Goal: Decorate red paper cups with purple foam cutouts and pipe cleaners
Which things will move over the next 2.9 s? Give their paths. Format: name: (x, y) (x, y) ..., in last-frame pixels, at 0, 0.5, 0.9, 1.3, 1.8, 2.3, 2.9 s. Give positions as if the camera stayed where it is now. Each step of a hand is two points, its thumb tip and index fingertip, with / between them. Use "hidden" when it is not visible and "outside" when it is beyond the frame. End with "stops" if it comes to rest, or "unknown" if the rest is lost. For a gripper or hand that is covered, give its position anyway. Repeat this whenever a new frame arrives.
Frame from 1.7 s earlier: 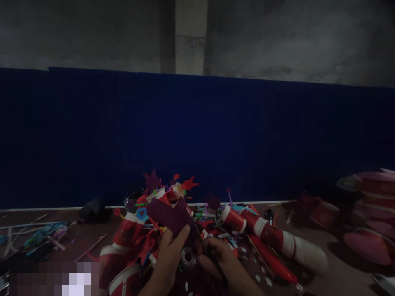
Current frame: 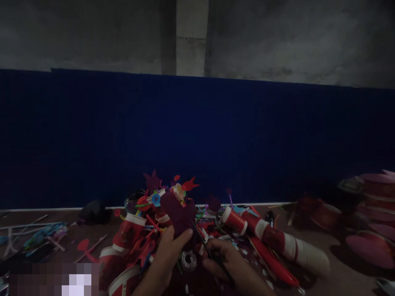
purple foam sheet: (180, 215) (182, 216) (183, 216) (186, 218) (188, 219) (193, 218) (193, 218)
right hand: (198, 263)/(207, 263) (200, 268)/(208, 263) (199, 264)/(208, 260) (204, 271)/(210, 246) (206, 273)/(211, 246) (207, 275)/(203, 239) (207, 274)/(202, 245)

